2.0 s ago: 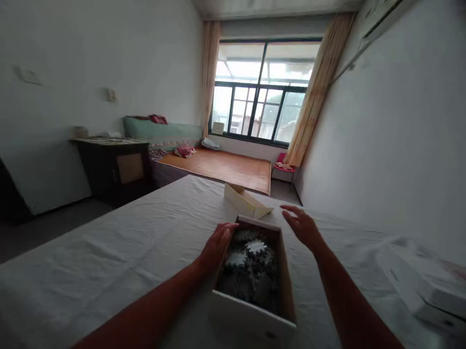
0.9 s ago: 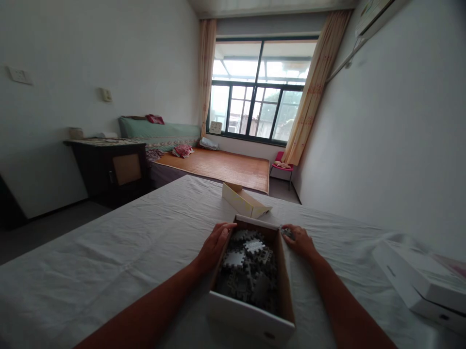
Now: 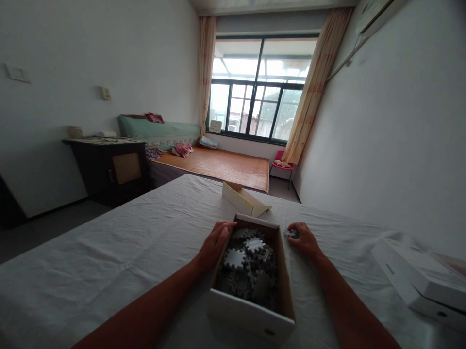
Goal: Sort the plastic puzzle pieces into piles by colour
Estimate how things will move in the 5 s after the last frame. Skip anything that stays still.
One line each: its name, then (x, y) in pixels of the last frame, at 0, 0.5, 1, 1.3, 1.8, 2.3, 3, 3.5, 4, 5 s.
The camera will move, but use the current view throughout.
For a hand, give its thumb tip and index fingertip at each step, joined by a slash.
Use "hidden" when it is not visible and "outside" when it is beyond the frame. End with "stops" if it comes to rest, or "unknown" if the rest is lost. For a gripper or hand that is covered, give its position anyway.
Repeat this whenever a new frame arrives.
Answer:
grey puzzle piece: (293, 234) (303, 237) (301, 240) (299, 239) hidden hidden hidden hidden hidden hidden
white shoebox of puzzle pieces: (252, 277) (252, 277) (252, 277) (252, 277) (252, 277) (252, 277) (252, 277) (252, 277) (251, 297) (386, 314)
yellow cartoon box lid: (245, 200) (245, 200) (245, 200) (245, 200) (245, 200) (239, 200) (262, 200) (267, 268) (261, 265) (408, 292)
left hand: (227, 229)/(237, 223) (227, 229)/(237, 224) (226, 229)/(237, 224) (227, 229)/(237, 224) (227, 228)/(237, 224) (226, 230)/(237, 225) (223, 228)/(231, 224) (219, 223)/(228, 221) (229, 256)/(240, 258) (381, 289)/(354, 264)
right hand: (292, 237)/(289, 229) (302, 249)/(299, 231) (303, 245)/(296, 238) (302, 244)/(295, 239) (253, 259)/(243, 233) (256, 207)/(255, 203) (303, 230)/(300, 218) (322, 320)/(313, 280) (316, 318)/(303, 281) outside

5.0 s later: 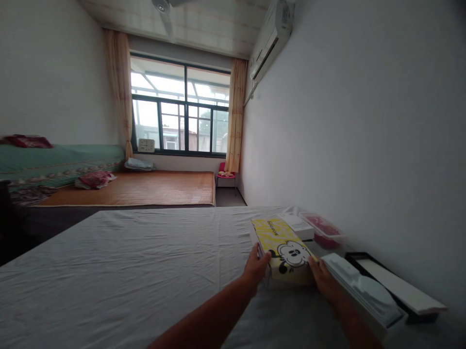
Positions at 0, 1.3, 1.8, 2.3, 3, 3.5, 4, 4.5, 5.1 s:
white shoebox of puzzle pieces: (282, 268) (274, 259) stops
left hand: (270, 252)/(261, 242) (198, 302)/(210, 294) (200, 297)/(211, 288) (203, 291)/(211, 286) (201, 279)/(207, 290) (208, 283)/(209, 294) (202, 294)/(210, 289) (202, 290)/(210, 287) (201, 286)/(207, 293)
right hand: (309, 258)/(310, 256) (203, 291)/(200, 286) (204, 289)/(201, 288) (205, 288)/(203, 288) (202, 286)/(200, 285) (205, 287)/(204, 287) (205, 290)/(201, 287) (204, 287)/(202, 285) (202, 286)/(202, 287)

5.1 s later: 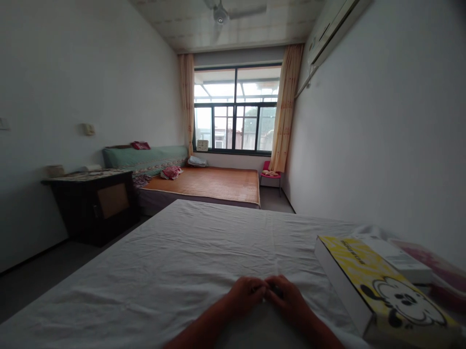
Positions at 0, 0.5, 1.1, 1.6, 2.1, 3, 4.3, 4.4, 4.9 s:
white shoebox of puzzle pieces: (353, 301) (353, 301) (353, 301) (346, 305) (227, 288) (182, 258) stops
yellow cartoon box lid: (377, 286) (377, 286) (377, 286) (350, 278) (227, 265) (71, 266) stops
white packaging tray: hidden outside outside outside outside outside outside outside (349, 311)
left hand: (265, 290)/(270, 299) (267, 286)/(266, 299) (277, 286)/(279, 291) (322, 279)/(324, 276) (202, 269)/(205, 261) (133, 263)/(136, 249) (334, 340)/(335, 314) (329, 335)/(324, 301) (344, 348)/(315, 290)
right hand: (266, 291)/(264, 291) (267, 289)/(264, 287) (404, 275)/(397, 258) (372, 282)/(363, 285) unknown

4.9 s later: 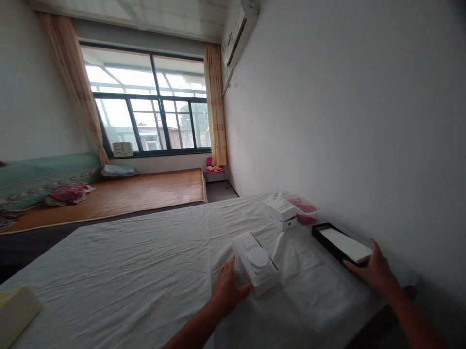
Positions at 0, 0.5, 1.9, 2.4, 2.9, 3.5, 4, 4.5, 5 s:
white packaging tray: (256, 260) (246, 261) (40, 289) (26, 284) (4, 282) stops
shallow black box with white insert: (342, 245) (272, 255) (107, 264) (83, 271) (56, 278) (51, 278) stops
white phone box: (280, 213) (280, 213) hidden hidden hidden (276, 213) (279, 213) (230, 229) (118, 256)
left hand: (248, 288)/(234, 257) (244, 297)/(231, 261) (63, 266)/(57, 274) (41, 258)/(41, 266) (56, 256)/(56, 250) (208, 270)/(212, 255) (214, 282)/(220, 264) (170, 297)/(178, 277) (101, 309)/(103, 288)
right hand: (342, 257)/(371, 240) (274, 276)/(294, 245) (107, 259)/(114, 264) unknown

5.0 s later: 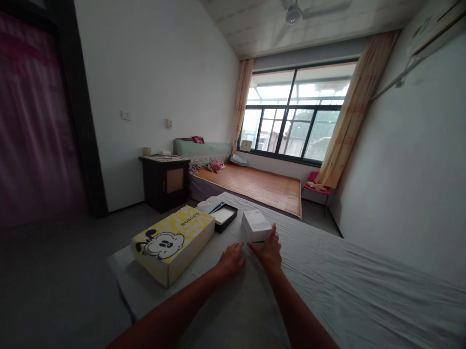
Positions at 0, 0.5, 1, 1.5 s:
white phone box: (256, 228) (239, 222) (242, 216) (242, 216)
left hand: (245, 260)/(244, 244) (236, 247)/(232, 228) (284, 284)/(292, 270) (300, 297)/(312, 291)
right hand: (253, 241)/(276, 225) (243, 242)/(249, 223) (422, 320)/(413, 300) outside

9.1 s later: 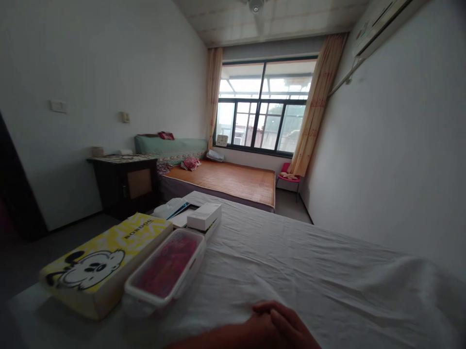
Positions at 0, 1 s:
left hand: (295, 323)/(293, 317) outside/(194, 345)
right hand: (275, 312)/(260, 312) (211, 311)/(209, 285)

